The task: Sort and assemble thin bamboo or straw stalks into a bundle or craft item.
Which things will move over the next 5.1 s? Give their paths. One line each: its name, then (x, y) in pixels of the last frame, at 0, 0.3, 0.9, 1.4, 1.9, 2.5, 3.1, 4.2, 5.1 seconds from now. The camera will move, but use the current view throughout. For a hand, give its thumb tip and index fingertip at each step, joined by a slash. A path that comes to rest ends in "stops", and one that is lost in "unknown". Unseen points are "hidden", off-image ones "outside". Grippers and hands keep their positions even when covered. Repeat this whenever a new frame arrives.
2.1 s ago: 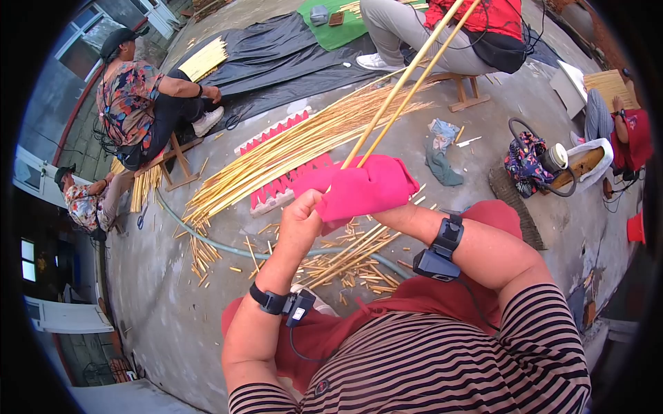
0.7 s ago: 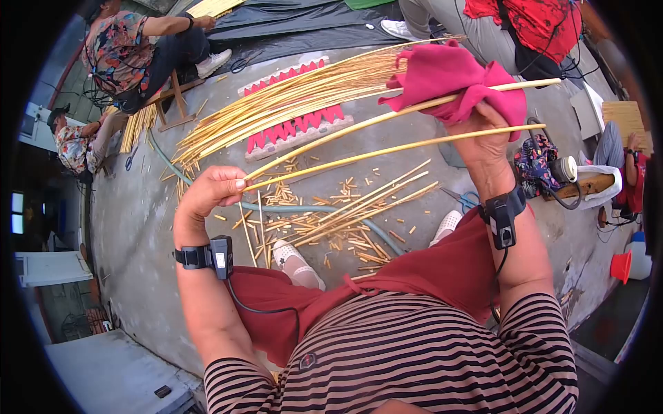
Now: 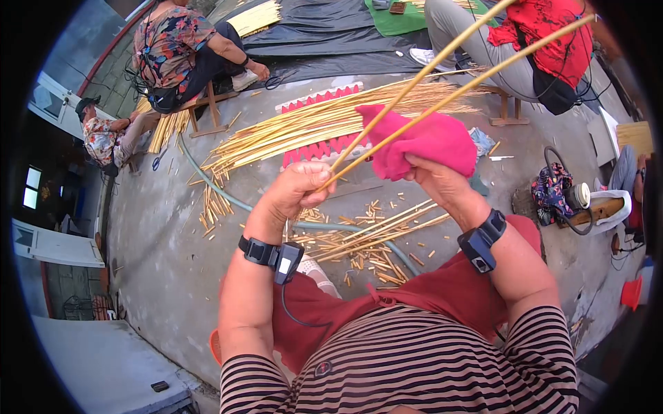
pink cloth: (425, 143) (430, 132) (423, 162) (469, 138) (473, 161) (509, 136) (425, 204) (364, 125) (364, 125)
bunch of plumed straw stalks: (430, 93) (442, 150) (298, 161) (343, 166) (242, 151) (335, 163) (400, 140) (363, 143) (380, 121)
left hand: (328, 171)/(330, 189) (337, 183)/(331, 200) (292, 159)/(305, 164) (296, 174)/(296, 182) (243, 160)/(256, 155) (282, 174)/(286, 180) (303, 168)/(306, 169) (305, 145)/(315, 135) (368, 138)/(374, 138)
right hand: (410, 150)/(404, 140) (434, 132)/(432, 122) (436, 160)/(431, 152) (484, 114)/(478, 112) (483, 147)/(478, 144) (519, 112)/(513, 116) (413, 222)/(417, 213) (376, 140)/(372, 128) (401, 133)/(393, 120)

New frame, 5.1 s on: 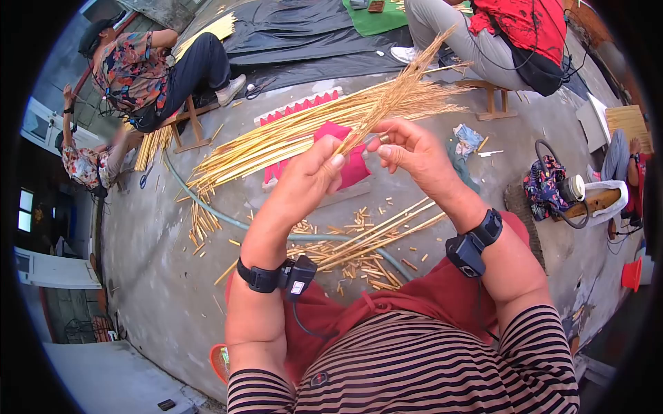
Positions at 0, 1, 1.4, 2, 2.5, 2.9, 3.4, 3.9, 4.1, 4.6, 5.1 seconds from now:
bunch of plumed straw stalks: (355, 137) (379, 153) (370, 163) (371, 160) (377, 153) (384, 152) (381, 158) (381, 155) (379, 154) (385, 156) (363, 152)
left hand: (343, 156)/(350, 155) (370, 162)/(373, 159) (359, 160)/(366, 161) (366, 164)/(366, 162) (373, 158)/(376, 152) (377, 156)/(379, 151) (373, 162)/(374, 158) (373, 158)/(376, 158) (372, 159)/(373, 160) (374, 164)/(375, 165) (352, 158)/(354, 159)
right hand: (379, 149)/(371, 134) (387, 147)/(382, 145) (377, 156)/(372, 154) (377, 155)/(374, 154) (389, 146)/(388, 148) (397, 140)/(397, 142) (399, 145)/(399, 143) (418, 128)/(412, 127) (413, 123)/(404, 125) (406, 135)/(401, 136) (421, 105)/(407, 106)

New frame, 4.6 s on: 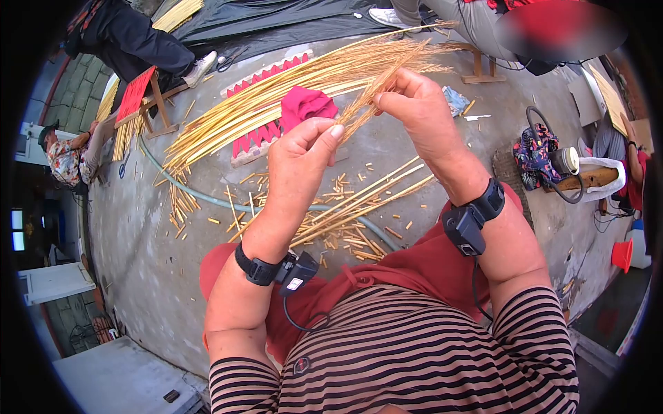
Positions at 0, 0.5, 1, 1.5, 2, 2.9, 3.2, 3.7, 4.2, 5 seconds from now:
bunch of plumed straw stalks: (351, 120) (324, 116) (334, 126) (268, 101) (273, 117) (278, 130) (279, 130) (338, 137) (344, 120) (341, 122)
left hand: (339, 130)/(341, 130) (312, 125)/(315, 125) (327, 131)/(330, 131) (285, 103)/(291, 102) (299, 123)/(304, 117) (304, 139)/(312, 123) (306, 141)/(310, 124) (344, 153)/(333, 133) (328, 131)/(337, 132) (324, 132)/(332, 135)
right hand: (375, 94)/(370, 95) (392, 58)/(376, 61) (347, 119)/(344, 120) (433, 77)/(352, 54) (462, 104)/(354, 52) unknown

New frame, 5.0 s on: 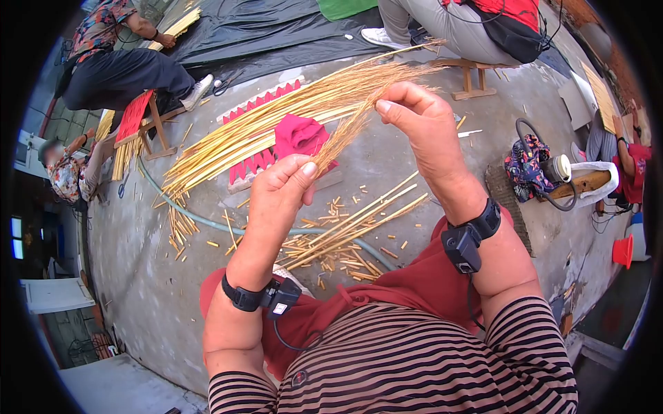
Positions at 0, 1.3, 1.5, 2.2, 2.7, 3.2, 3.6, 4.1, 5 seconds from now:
bunch of plumed straw stalks: (327, 155) (299, 161) (302, 162) (247, 165) (235, 152) (234, 153) (239, 153) (281, 162) (501, 186)
left hand: (312, 165)/(320, 167) (286, 169)/(295, 176) (290, 170)/(297, 177) (206, 117)/(196, 81) (167, 125)/(158, 95) (159, 140)/(147, 112) (161, 148)/(158, 133) (162, 146)/(167, 134) (362, 259)/(364, 236)
right hand: (381, 105)/(376, 101) (351, 109)/(346, 107) (351, 110)/(350, 113) (281, 213)/(269, 198) (295, 191)/(282, 192) (303, 177)/(293, 182) (309, 173)/(299, 181) (309, 183)/(316, 181) (525, 134)/(511, 119)

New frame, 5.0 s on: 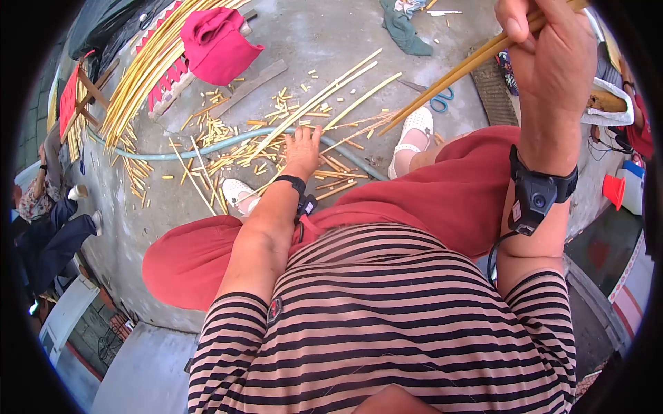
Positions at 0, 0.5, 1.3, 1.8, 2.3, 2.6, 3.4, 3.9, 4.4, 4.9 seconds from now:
bunch of plumed straw stalks: (502, 43) outside hidden outside outside (139, 46) (158, 36) (153, 48) (154, 40) (167, 40)
single thin plumed straw stalk: (342, 141) (312, 73) outside (82, 45) (127, 15) hidden hidden hidden hidden hidden
left hand: (319, 156)/(317, 129) (277, 109)/(278, 105) (287, 66)/(272, 56) unknown

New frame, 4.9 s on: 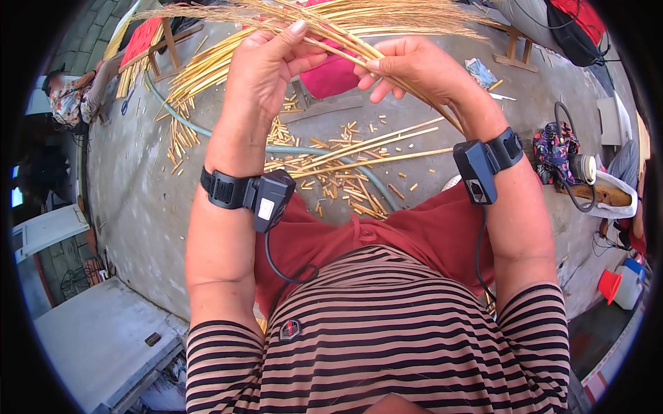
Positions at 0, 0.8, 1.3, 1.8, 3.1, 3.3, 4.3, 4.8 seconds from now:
bunch of plumed straw stalks: (342, 43) (339, 46) (335, 46) (340, 50) (386, 49) (371, 49) (368, 44) (354, 46)
left hand: (299, 22)/(308, 24) (318, 26)/(326, 31) (305, 23)/(313, 28) (315, 28)/(323, 30) (193, 28)/(207, 22) (266, 20)/(272, 19) (180, 36)/(179, 26) (280, 28)/(285, 35)
right hand: (369, 65)/(358, 70) (361, 57)/(351, 61) (362, 59)/(357, 69) (364, 69)/(356, 77) (390, 53)/(399, 77) (375, 52)/(386, 77) (368, 44)/(380, 69) (356, 47)/(369, 71)

